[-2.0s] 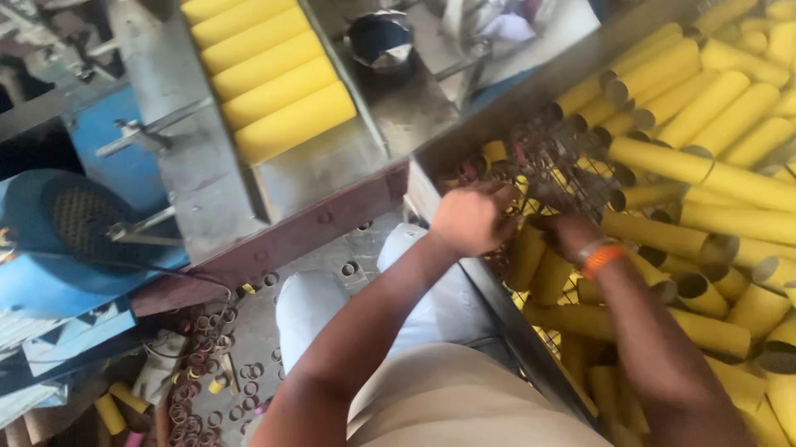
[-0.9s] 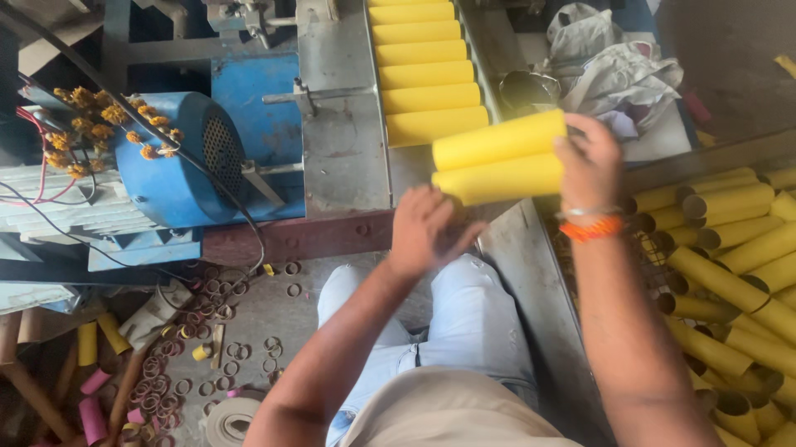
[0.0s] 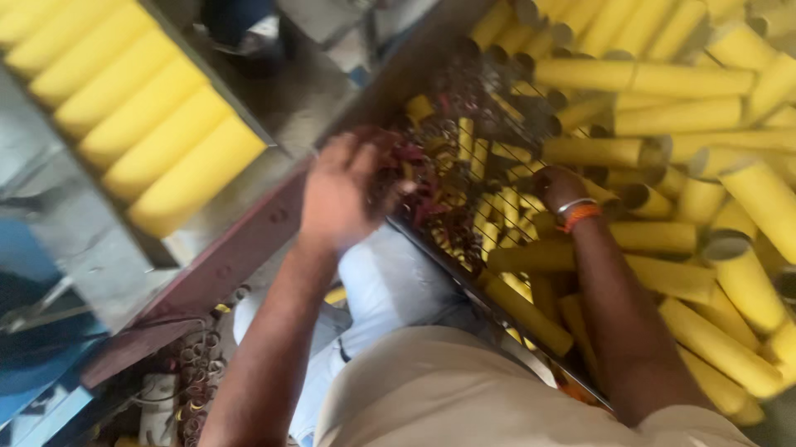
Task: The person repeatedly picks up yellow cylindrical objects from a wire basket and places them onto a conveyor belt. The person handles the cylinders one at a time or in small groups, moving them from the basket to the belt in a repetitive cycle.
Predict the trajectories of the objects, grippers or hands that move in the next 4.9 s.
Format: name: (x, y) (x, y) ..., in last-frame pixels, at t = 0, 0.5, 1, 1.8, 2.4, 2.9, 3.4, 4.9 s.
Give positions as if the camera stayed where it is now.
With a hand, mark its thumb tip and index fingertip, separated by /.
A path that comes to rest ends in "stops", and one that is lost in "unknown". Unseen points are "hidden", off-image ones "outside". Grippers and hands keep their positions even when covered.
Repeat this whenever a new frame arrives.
pair of yellow tubes: hidden (555, 197) (562, 166) (485, 147) (214, 151) (181, 180) (141, 133) (141, 133)
pair of yellow tubes: hidden hidden hidden hidden hidden hidden (471, 123) (257, 156)
left hand: (407, 183)/(387, 131) (428, 215)/(410, 183) (429, 209)/(419, 176) (442, 224)/(403, 140) (252, 192)/(173, 116) (286, 179)/(264, 123) (445, 198)/(429, 169) (251, 267)/(217, 261)
right hand: (532, 183)/(533, 170) (567, 226)/(581, 204) (559, 190)/(583, 164) (536, 158)/(553, 85) (229, 158)/(208, 110) (529, 161)/(532, 156) (480, 128)/(506, 109) (332, 92)/(314, 46)

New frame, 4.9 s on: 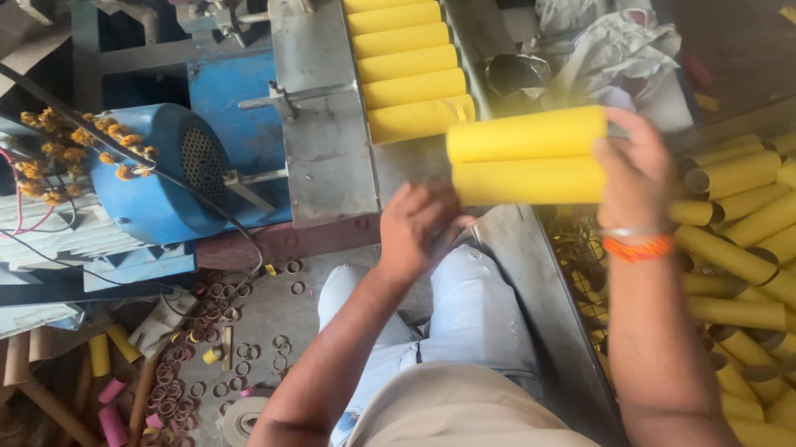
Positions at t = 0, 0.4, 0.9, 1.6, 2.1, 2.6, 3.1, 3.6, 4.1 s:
pair of yellow tubes: (529, 156) (436, 139) (421, 105) stops
pair of yellow tubes: hidden hidden hidden hidden (690, 306) (673, 230) (446, 148) (433, 143) (415, 101)
left hand: (470, 225)/(457, 206) (442, 191)/(435, 109) (530, 199)/(536, 140) (573, 269)/(574, 239) (585, 267)/(589, 236) (596, 271)/(603, 216) (482, 196)/(474, 100) (448, 190)/(444, 117) (582, 268)/(590, 238)
right hand: (598, 147)/(607, 115) (483, 129)/(485, 126) (601, 299)/(611, 293) (589, 312)/(601, 299) (711, 308)/(746, 290) (712, 249)/(751, 226) (488, 126)/(494, 104) (612, 232)/(619, 221) (541, 339)/(541, 308)

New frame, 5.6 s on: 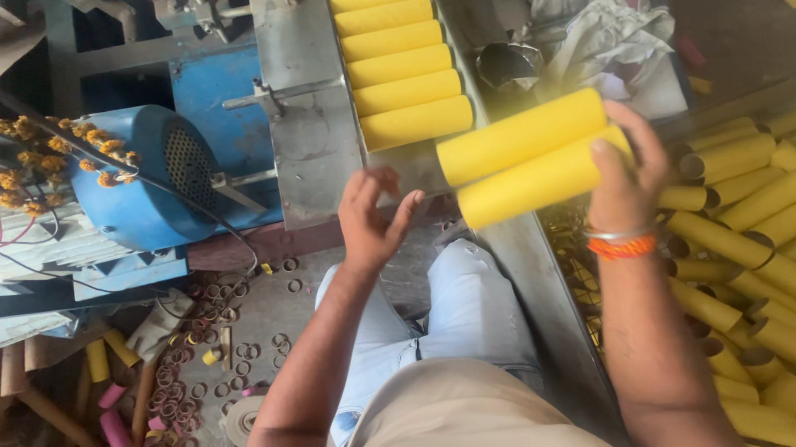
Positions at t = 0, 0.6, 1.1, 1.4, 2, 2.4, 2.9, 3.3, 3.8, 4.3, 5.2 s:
pair of yellow tubes: (535, 158) (428, 141) (415, 96) stops
pair of yellow tubes: hidden hidden hidden hidden hidden (653, 238) (647, 232) (533, 136) (411, 134) (406, 109) (406, 109)
left hand: (420, 195)/(396, 183) (424, 194)/(412, 108) (568, 233)/(578, 180) (587, 252)/(590, 218) (591, 246)/(589, 221) (590, 251)/(592, 227) (603, 249)/(607, 212) (543, 205)/(552, 98) (417, 182)/(398, 108) (599, 271)/(606, 224) (574, 257)/(580, 237)
right hand: (602, 143)/(606, 107) (521, 137)/(534, 117) (599, 274)/(605, 266) (561, 269)/(575, 249) (626, 261)/(633, 259) (606, 234)/(609, 232) (685, 250)/(702, 242) (603, 127)/(614, 102) (567, 147)/(572, 134) (588, 317)/(601, 300) (781, 244)/(778, 237)

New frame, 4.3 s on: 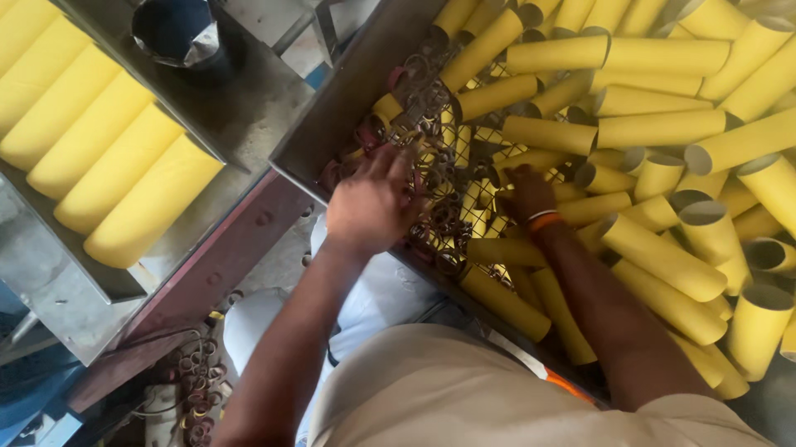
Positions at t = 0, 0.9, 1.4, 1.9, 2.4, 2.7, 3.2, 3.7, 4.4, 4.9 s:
yellow tube: hidden (473, 67) (249, 135) (138, 169) (79, 151) stops
wrinkled yellow tube: hidden (498, 131) (295, 184) (171, 208) (121, 187) stops
yellow tube: hidden hidden hidden hidden hidden hidden hidden hidden outside (11, 334)
yellow tube: hidden hidden hidden hidden hidden hidden hidden hidden (442, 297) (355, 230)
left hand: (429, 201)/(409, 147) (381, 217)/(374, 192) (219, 298)/(187, 294) (219, 212)/(114, 151) (208, 203)/(128, 150) (409, 213)/(394, 160) (402, 200)/(392, 167) (416, 197)/(399, 152) (385, 290)/(316, 202) (217, 200)/(174, 156)
right hand: (502, 197)/(507, 173) (579, 68)/(574, 59) (359, 101)/(348, 84) (219, 133)/(198, 129) (484, 129)/(482, 119) (492, 218)/(498, 199) (479, 266)/(456, 242) (503, 283)/(478, 266) (444, 252)/(426, 187) (400, 167)/(403, 135)

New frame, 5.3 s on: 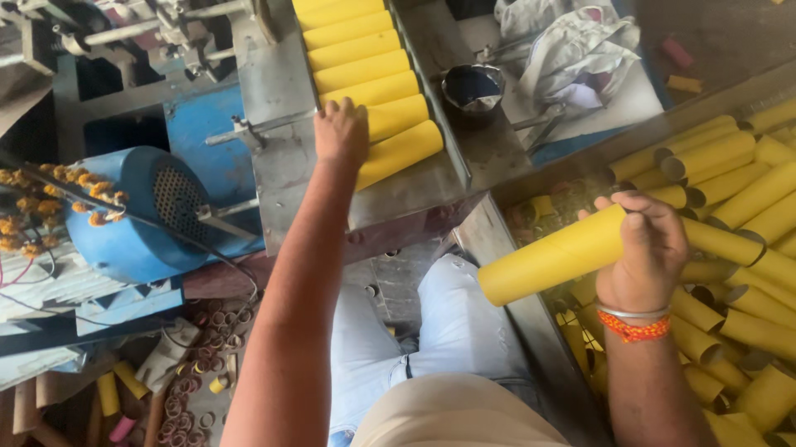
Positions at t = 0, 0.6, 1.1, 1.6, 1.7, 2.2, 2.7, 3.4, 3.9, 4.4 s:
wrinkled yellow tube: (383, 120) (373, 89) (255, 353) outside outside outside hidden hidden hidden hidden
yellow tube: (553, 256) (517, 212) (400, 168) (402, 163) (400, 157) (368, 76) stops
pair of yellow tubes: hidden hidden hidden hidden hidden hidden hidden (630, 281) (613, 283) (661, 334)
left hand: (358, 126)/(358, 118) (352, 132)/(340, 90) (262, 384)/(230, 364) (272, 432)/(251, 423) (266, 434)/(245, 425) (249, 435)/(232, 431) (273, 343)/(262, 335) (467, 309)/(463, 293) (441, 322)/(436, 306) (430, 289)/(428, 269)
right hand: (631, 217)/(626, 207) (597, 177)/(591, 167) (445, 120)/(447, 114) (390, 195)/(378, 152) (383, 183)/(374, 142) (406, 225)/(398, 205) (601, 297)/(609, 274) (571, 324)/(556, 301) (585, 340)/(570, 320) (672, 304)/(663, 279)

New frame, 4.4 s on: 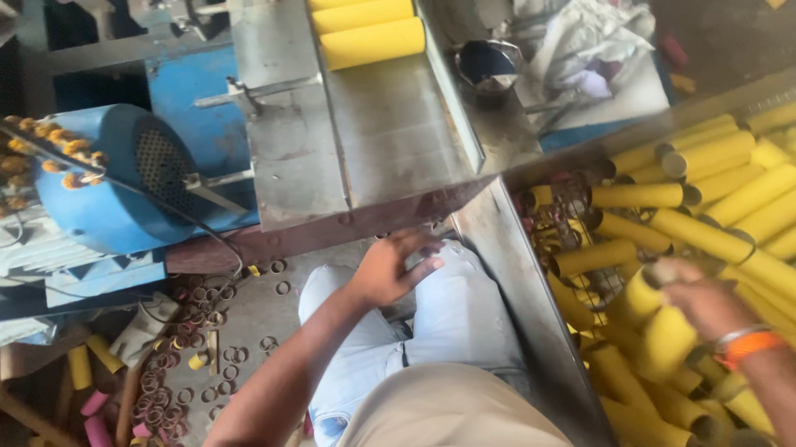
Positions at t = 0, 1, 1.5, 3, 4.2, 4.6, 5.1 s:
pair of yellow tubes: (657, 320) (391, 67) (389, 30) (389, 30) hidden hidden hidden
yellow tube: hidden hidden (582, 284) (409, 80) hidden hidden hidden
yellow tube: hidden hidden hidden (467, 106) (369, 48) stops
yellow tube: hidden hidden hidden hidden (616, 405) (622, 393) (579, 264)
pair of yellow tubes: hidden hidden hidden hidden (624, 298) (600, 282) (614, 282)
left hand: (440, 265)/(437, 246) (389, 121)/(368, 41) (556, 257)/(566, 233) (398, 96)/(406, 58) (565, 330)/(574, 315) (637, 415)/(619, 395) (541, 221)/(546, 218)
right hand: (667, 292)/(660, 268) (555, 155)/(561, 142) (561, 293)/(572, 274) (538, 58)/(537, 58) (625, 321)/(657, 303) (616, 296)/(618, 289) (649, 298)/(658, 284)

